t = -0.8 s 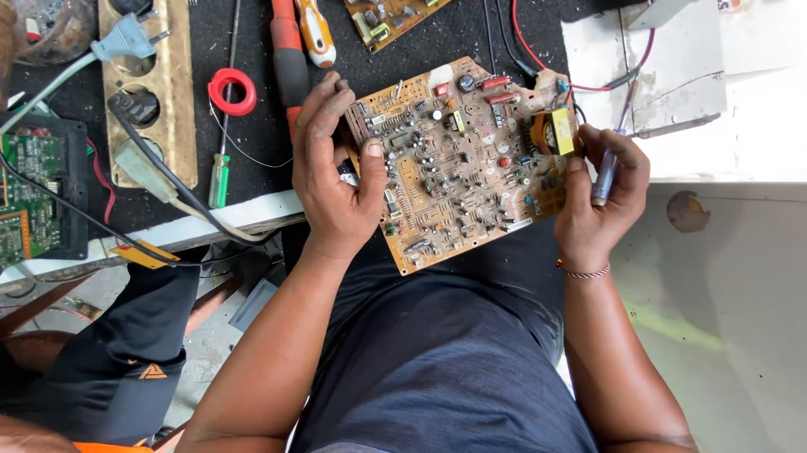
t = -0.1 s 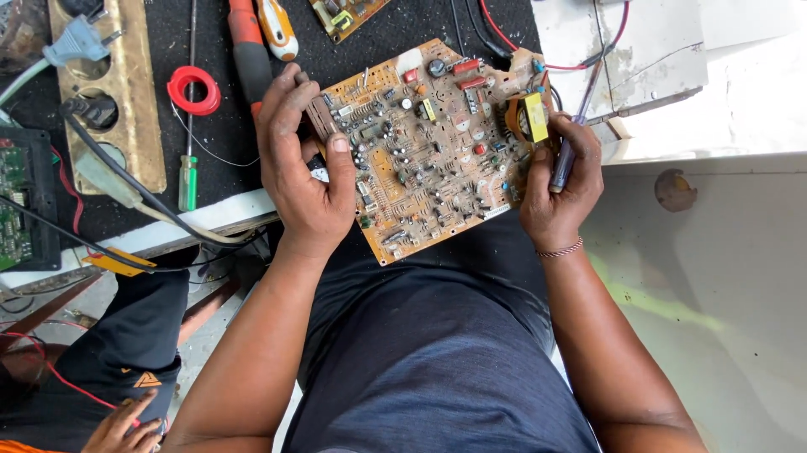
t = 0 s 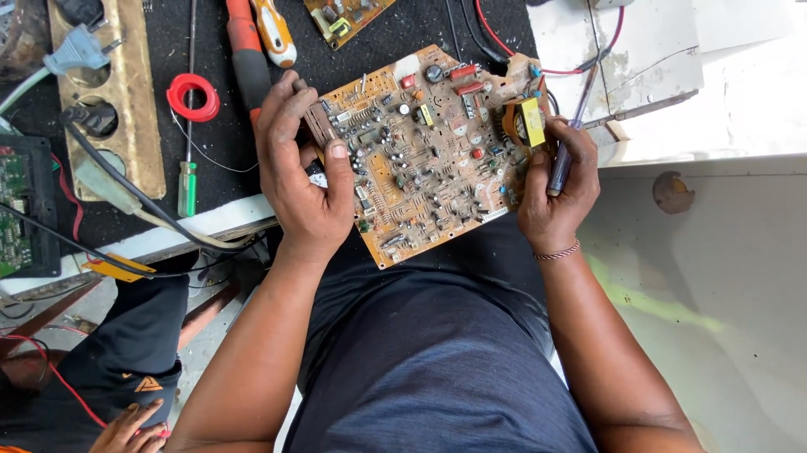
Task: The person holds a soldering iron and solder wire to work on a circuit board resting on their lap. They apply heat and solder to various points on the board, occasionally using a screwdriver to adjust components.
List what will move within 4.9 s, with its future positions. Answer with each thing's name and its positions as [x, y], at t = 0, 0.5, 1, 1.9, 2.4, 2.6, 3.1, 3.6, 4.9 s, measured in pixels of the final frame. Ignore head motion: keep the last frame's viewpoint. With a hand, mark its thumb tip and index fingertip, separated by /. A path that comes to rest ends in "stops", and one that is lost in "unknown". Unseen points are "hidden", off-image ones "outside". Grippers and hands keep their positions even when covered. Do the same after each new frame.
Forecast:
large brown circuit board: [426, 156] [426, 154] [426, 155] [425, 160] [428, 161] [429, 161] [435, 170] [450, 193] [445, 200]
purple-handled screwdriver: [574, 132] [572, 132] [573, 129] [565, 109] [594, 150] [599, 155] [617, 160] [672, 194] [636, 215]
left hand: [330, 142]/[312, 94] [331, 141]/[311, 94] [330, 142]/[311, 93] [331, 141]/[309, 95] [354, 145]/[306, 97] [351, 139]/[309, 95] [350, 139]/[305, 93] [324, 127]/[297, 86] [279, 238]/[342, 181]
right hand: [547, 156]/[555, 127] [546, 155]/[554, 129] [544, 153]/[552, 129] [510, 142]/[542, 105] [547, 172]/[561, 156] [549, 182]/[570, 158] [550, 213]/[586, 161] [573, 251]/[626, 206] [579, 237]/[591, 233]

